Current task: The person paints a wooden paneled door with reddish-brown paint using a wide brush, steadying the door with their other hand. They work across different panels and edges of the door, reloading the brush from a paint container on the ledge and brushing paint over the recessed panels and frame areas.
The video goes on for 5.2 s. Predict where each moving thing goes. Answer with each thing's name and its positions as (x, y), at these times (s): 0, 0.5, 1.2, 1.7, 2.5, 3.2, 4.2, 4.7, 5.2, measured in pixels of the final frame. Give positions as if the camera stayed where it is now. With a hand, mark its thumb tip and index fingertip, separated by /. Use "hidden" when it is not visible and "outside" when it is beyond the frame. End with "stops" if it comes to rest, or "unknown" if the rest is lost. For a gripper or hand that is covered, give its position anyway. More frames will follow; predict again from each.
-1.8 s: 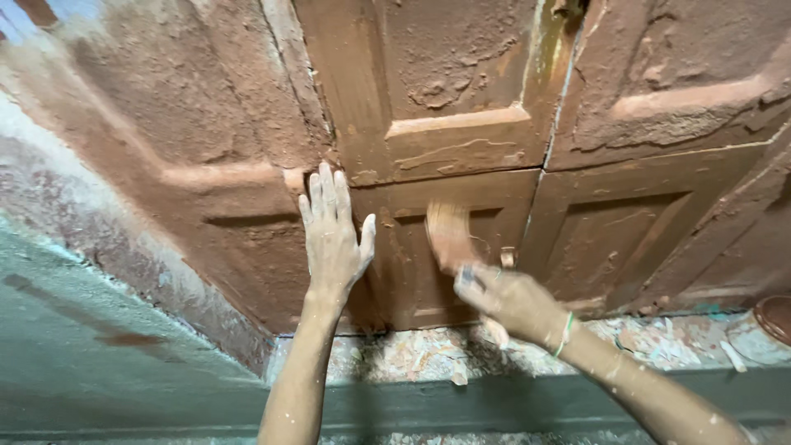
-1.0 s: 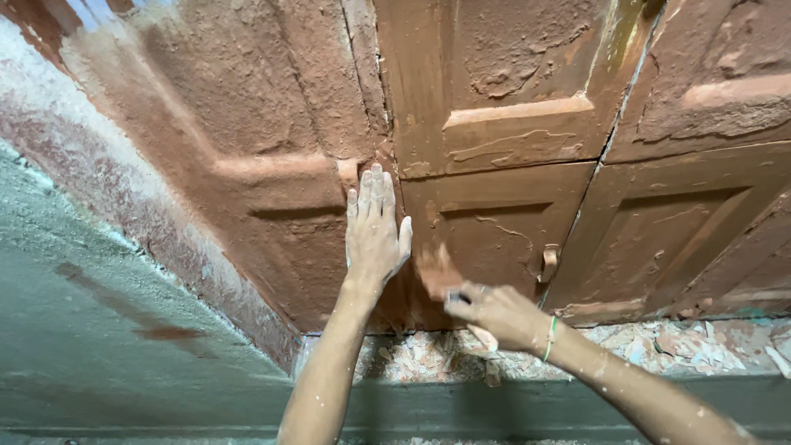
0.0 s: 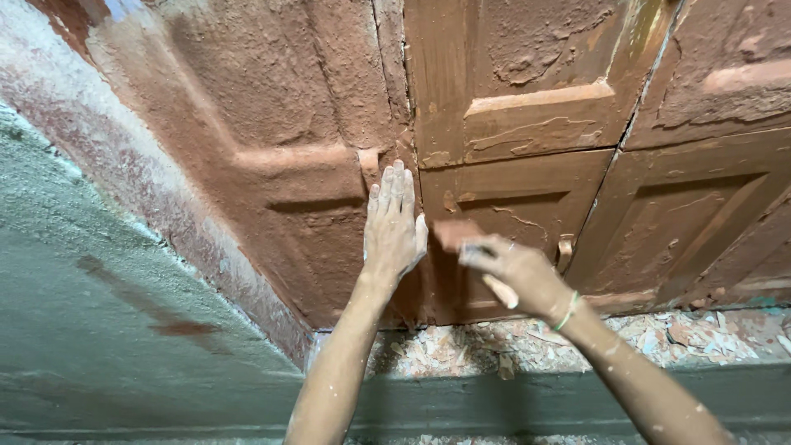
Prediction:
wide paintbrush: (467, 247) (453, 281) (440, 246) (470, 220) (513, 226) (655, 287) outside outside outside
left hand: (420, 218)/(402, 169) (421, 230)/(406, 181) (401, 240)/(374, 193) (397, 253)/(375, 209) (414, 266)/(394, 224) (552, 295)/(525, 251) outside outside outside
right hand: (484, 280)/(459, 268) (469, 304)/(448, 292) (458, 272)/(438, 267) (482, 263)/(470, 248) (515, 270)/(505, 256) (667, 310)/(664, 294) outside outside outside

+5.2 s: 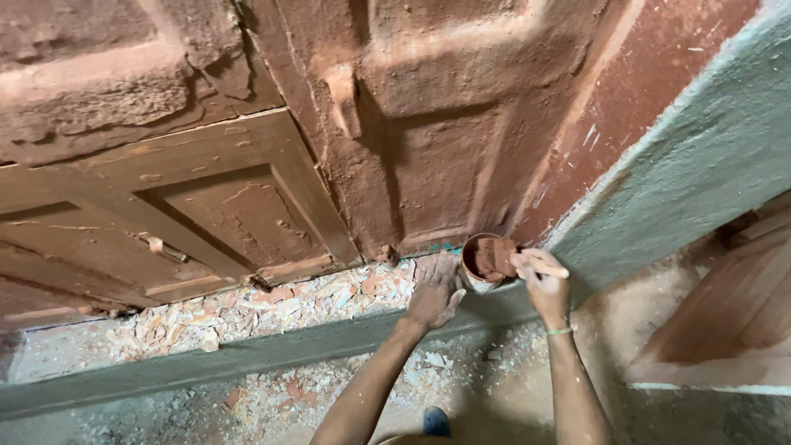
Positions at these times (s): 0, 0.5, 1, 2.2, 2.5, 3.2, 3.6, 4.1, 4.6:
wide paintbrush: (514, 261) (506, 256) (360, 273) outside outside outside outside outside outside
left hand: (467, 287)/(452, 247) (383, 272)/(353, 233) (247, 302)/(197, 267) outside outside outside outside outside outside
right hand: (521, 255)/(523, 248) (533, 275)/(534, 261) (385, 290)/(383, 268) outside outside outside outside outside outside

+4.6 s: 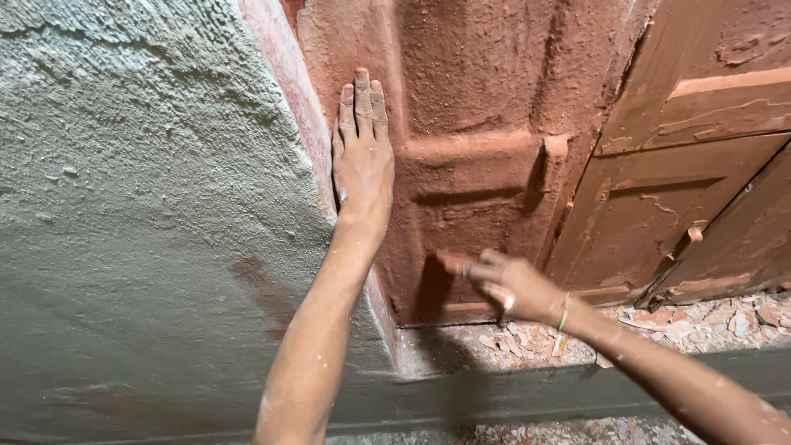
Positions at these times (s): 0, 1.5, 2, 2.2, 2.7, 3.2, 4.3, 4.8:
wide paintbrush: (470, 268) (575, 149) (482, 263) (473, 243) (462, 185) (424, 127) (528, 223) (488, 296)
left hand: (371, 137)/(369, 82) (363, 141)/(365, 82) (369, 137)/(366, 82) (362, 141)/(365, 84) (399, 186)/(376, 119) (390, 230)/(362, 189) (432, 244)/(407, 193) (408, 233)/(393, 184)
right hand: (491, 296)/(461, 279) (588, 185)/(578, 166) (502, 287)/(479, 278) (508, 267)/(466, 246) (476, 229)/(463, 211) (441, 179)/(420, 170) (552, 252)/(535, 234) (506, 309)/(485, 300)

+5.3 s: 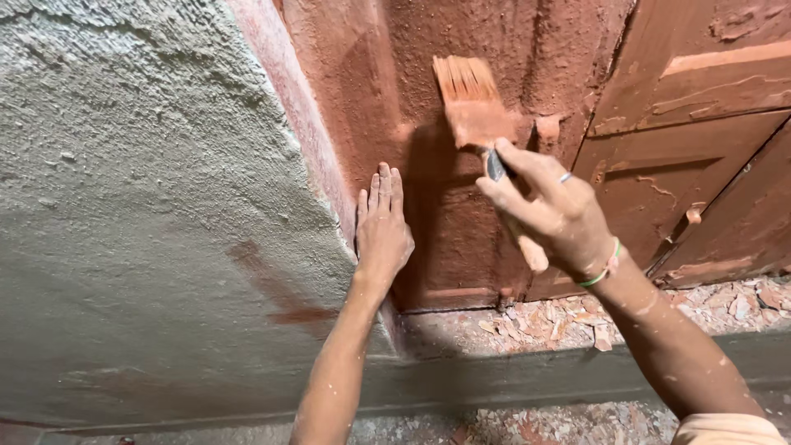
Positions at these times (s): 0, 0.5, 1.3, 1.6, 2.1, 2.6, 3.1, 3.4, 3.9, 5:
wide paintbrush: (488, 148) (461, 284) (460, 251) (584, 254) (510, 257) (486, 292) (500, 293) (493, 251) (472, 310) (478, 255)
left hand: (395, 225)/(390, 169) (396, 221)/(391, 168) (414, 235)/(386, 197) (422, 236)/(398, 198) (414, 233)/(388, 198) (427, 238)/(401, 204) (433, 259)/(410, 225) (430, 269)/(408, 232) (424, 276)/(401, 241) (425, 272)/(402, 238)
right hand: (498, 205)/(479, 193) (473, 312)/(468, 298) (464, 281)/(467, 271) (537, 275)/(547, 269) (496, 284)/(500, 277) (489, 309)/(482, 295) (523, 324)/(499, 305) (497, 295)/(494, 276) (471, 322)/(472, 304) (470, 300)/(478, 270)

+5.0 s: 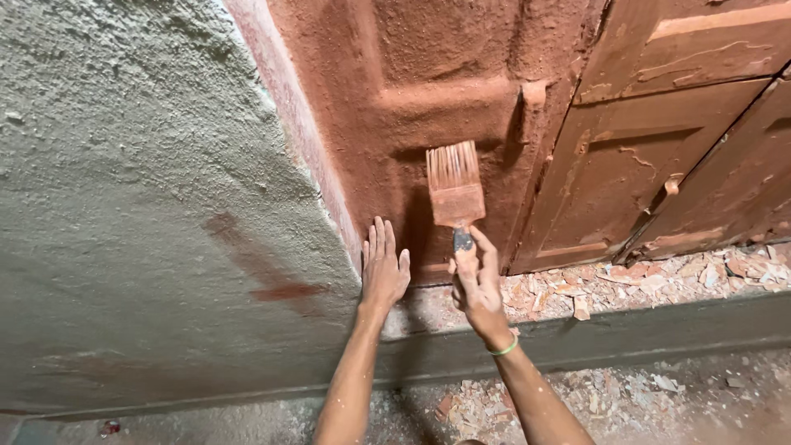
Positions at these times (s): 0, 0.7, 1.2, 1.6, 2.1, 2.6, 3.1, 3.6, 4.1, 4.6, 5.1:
wide paintbrush: (461, 227) (425, 216) (418, 292) (450, 234) (512, 227) (508, 305) (522, 255) (592, 197) (558, 298) (598, 240) (662, 192)
left hand: (408, 246)/(385, 212) (393, 256)/(365, 224) (393, 259)/(366, 227) (406, 247)/(379, 215) (447, 238)/(422, 203) (476, 237)/(451, 203) (491, 237)/(464, 204) (514, 232)/(488, 198) (530, 235)/(501, 202) (540, 239)/(512, 206) (550, 239)/(522, 206)
right hand: (453, 272)/(461, 243) (424, 265)/(423, 234) (415, 283)/(414, 269) (451, 268)/(455, 247) (507, 272)/(508, 246) (513, 287)/(509, 276) (531, 280)/(530, 260) (585, 256)/(587, 224) (565, 287)/(557, 273) (603, 255)/(601, 239) (652, 239)/(652, 214)

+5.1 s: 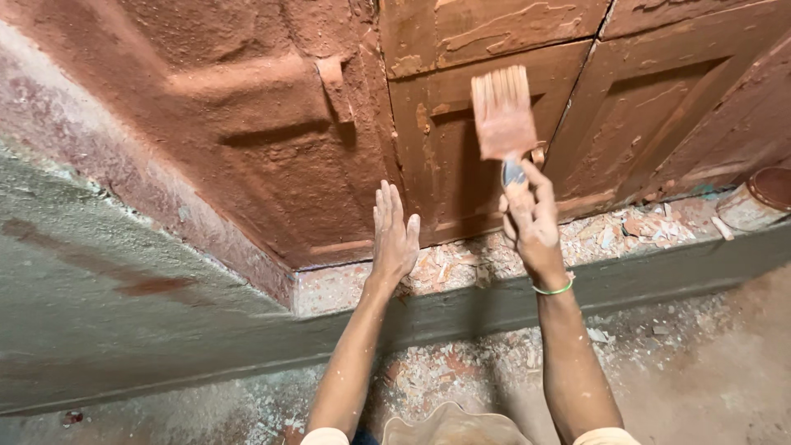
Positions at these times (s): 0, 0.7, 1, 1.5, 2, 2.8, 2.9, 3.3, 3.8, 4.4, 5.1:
wide paintbrush: (510, 161) (452, 170) (401, 231) (366, 188) (334, 279) (278, 243) (268, 202) (284, 276) (324, 183) (347, 206) (380, 218)
left hand: (415, 214)/(390, 182) (375, 218)/(347, 188) (357, 225)/(328, 195) (314, 224)/(286, 195) (287, 229)/(260, 200) (253, 244)/(227, 214) (249, 250)/(222, 218) (253, 244)/(223, 212) (283, 228)/(257, 196) (303, 221)/(278, 188) (327, 218)/(302, 185)
right hand: (501, 209)/(506, 184) (453, 222)/(456, 193) (407, 247)/(410, 224) (365, 249)/(372, 216) (334, 274)/(337, 266) (283, 256)/(287, 238) (275, 240)/(280, 215) (282, 273)/(288, 260) (318, 241)/(327, 211) (346, 253)/(354, 228) (380, 253)/(392, 227)

